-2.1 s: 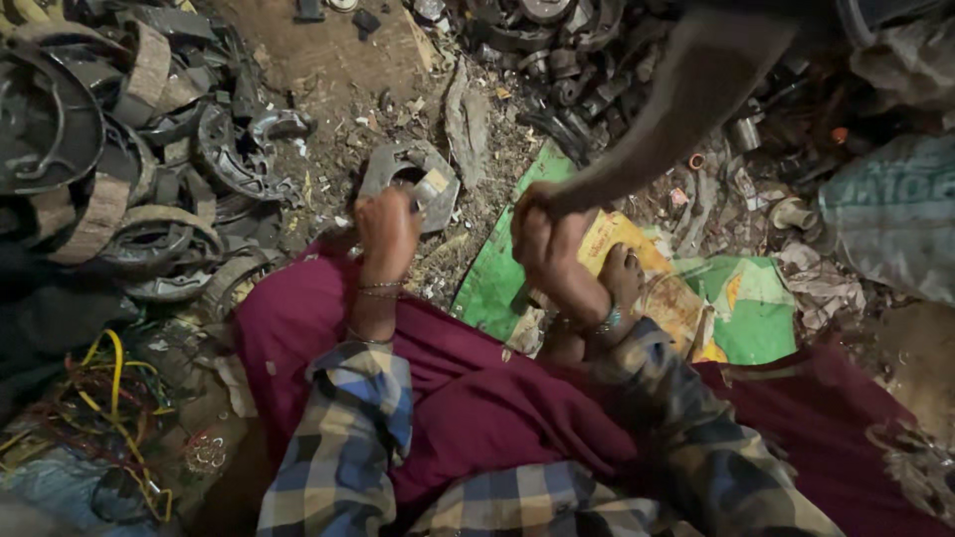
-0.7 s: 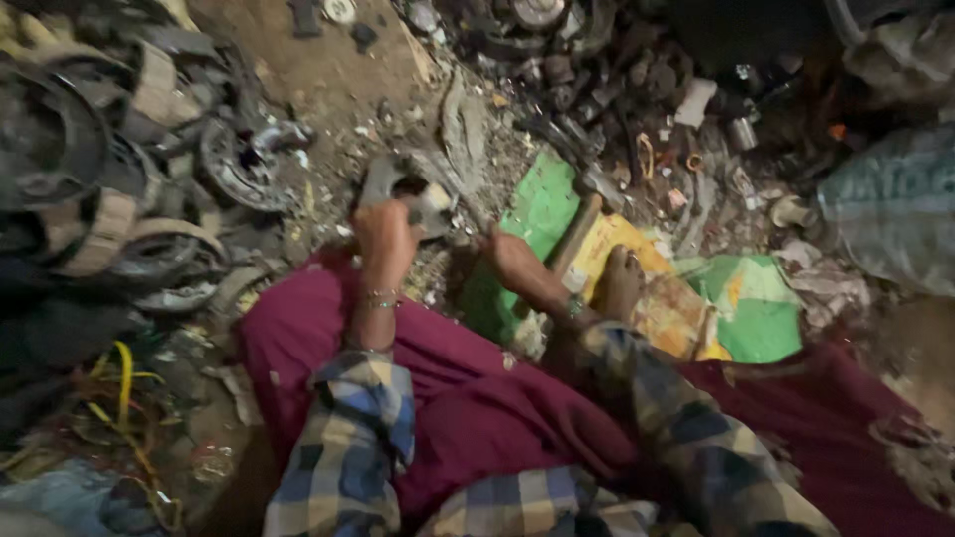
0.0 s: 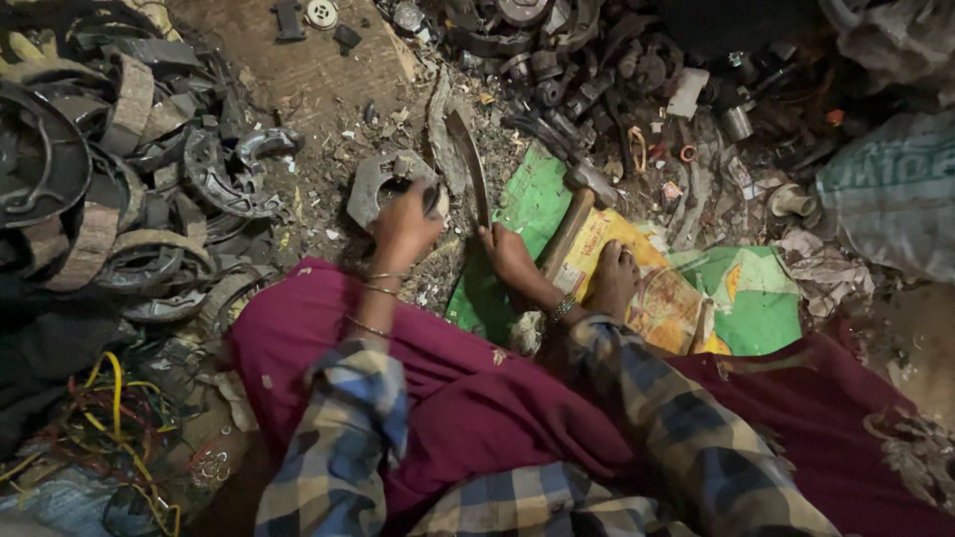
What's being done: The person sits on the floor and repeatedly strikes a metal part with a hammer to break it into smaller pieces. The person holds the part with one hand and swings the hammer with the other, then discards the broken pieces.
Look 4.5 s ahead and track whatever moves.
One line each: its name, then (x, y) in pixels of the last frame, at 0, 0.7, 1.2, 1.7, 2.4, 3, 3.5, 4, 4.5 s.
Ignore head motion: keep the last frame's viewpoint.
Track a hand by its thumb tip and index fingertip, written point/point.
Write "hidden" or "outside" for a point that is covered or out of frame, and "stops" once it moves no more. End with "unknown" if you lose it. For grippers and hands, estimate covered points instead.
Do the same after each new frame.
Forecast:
curved machete blade: (473, 172) (474, 176) (473, 174) (473, 174) (436, 166) (420, 162) (469, 150) (622, 150) (729, 151)
small metal part with pale band: (424, 194) (382, 140) (334, 149) (372, 159) (389, 156) stops
left hand: (441, 217)/(424, 178) (378, 135)/(368, 126) (336, 142)/(311, 133) (372, 142)/(360, 141) (385, 146)/(389, 156) (378, 140)/(383, 145) (381, 137)/(387, 148) stops
right hand: (472, 219)/(485, 228) (474, 227)/(489, 232) (475, 228)/(490, 232) (476, 231)/(491, 233) (460, 236)/(467, 231) (462, 215)/(471, 227) (465, 221)/(475, 215) (486, 205)/(491, 210) (501, 203)/(503, 203)

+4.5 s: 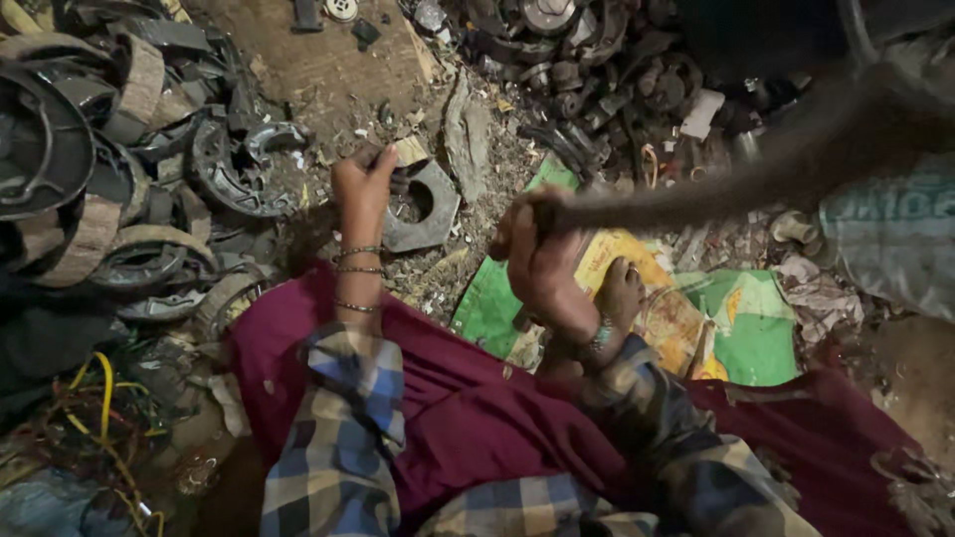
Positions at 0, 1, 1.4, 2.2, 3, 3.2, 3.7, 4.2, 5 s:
curved machete blade: (746, 179) (508, 103) (444, 159) (566, 98) (479, 151) (476, 135) (456, 160) (462, 166) (460, 112)
right hand: (512, 214)/(513, 214) (495, 220)/(506, 207) (470, 230)/(481, 222) (501, 211)/(508, 204) (475, 226)/(486, 223) (485, 219)/(497, 210) (468, 228)/(480, 219) (475, 227)/(482, 220) (480, 225)/(490, 214)

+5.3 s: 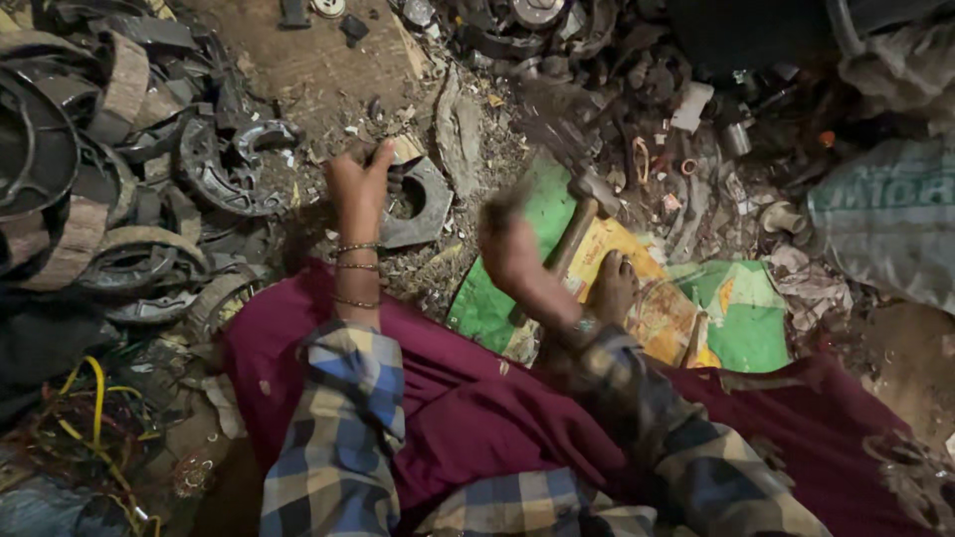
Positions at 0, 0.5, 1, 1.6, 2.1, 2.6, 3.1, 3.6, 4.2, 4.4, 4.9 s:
curved machete blade: (545, 142) (699, 178) (617, 93) (608, 117) (574, 82) (462, 123) (470, 113) (437, 153) (449, 144) (577, 86) (476, 96)
right hand: (482, 215)/(487, 216) (487, 215)/(493, 215) (518, 199)/(511, 197) (486, 214)/(493, 212) (513, 196)/(522, 188) (471, 224)/(485, 209) (477, 206)/(494, 197) (463, 222)/(470, 211) (460, 225)/(473, 214) (514, 202)/(516, 193) (475, 208)/(492, 203)

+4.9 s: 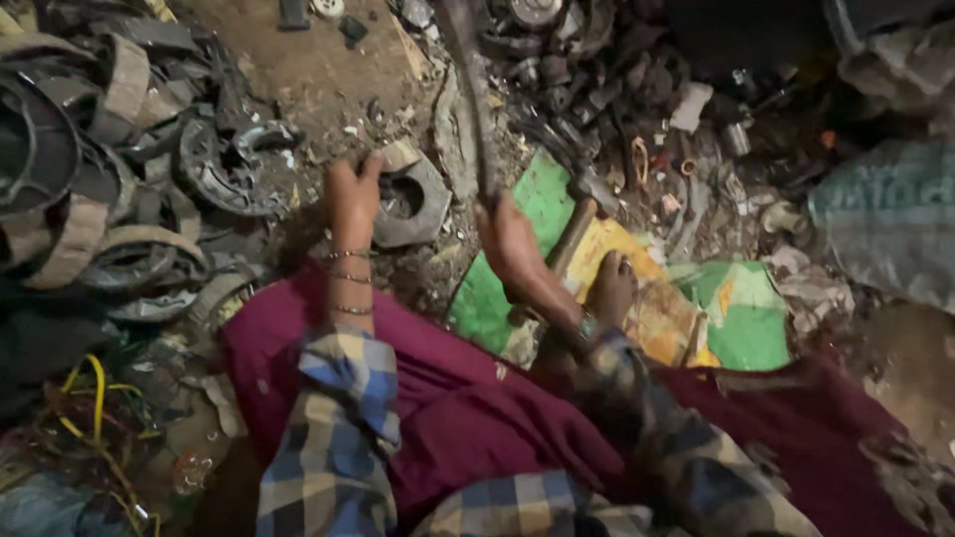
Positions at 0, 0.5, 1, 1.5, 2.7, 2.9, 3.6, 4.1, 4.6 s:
curved machete blade: (475, 97) (462, 148) (423, 160) (469, 140) (425, 159) (461, 100) (651, 90) (542, 92) (464, 120)
right hand: (474, 208)/(491, 203) (473, 223)/(479, 212) (452, 232)/(459, 223) (469, 223)/(476, 212) (454, 227)/(466, 222) (471, 216)/(479, 212) (526, 195)/(528, 190) (501, 190)/(513, 187) (470, 216)/(488, 213)

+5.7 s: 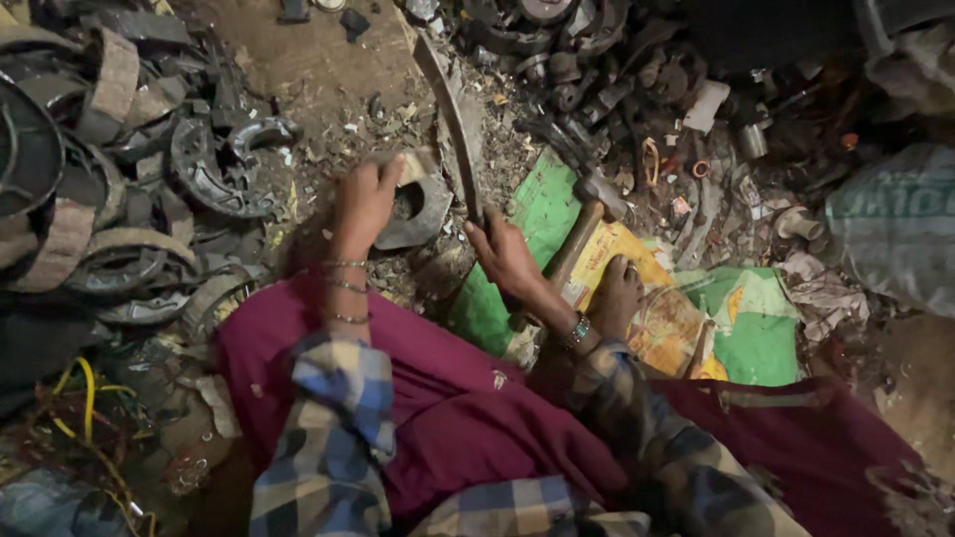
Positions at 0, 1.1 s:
curved machete blade: (455, 131) (444, 150)
left hand: (394, 155)/(382, 178) (395, 135)/(397, 163)

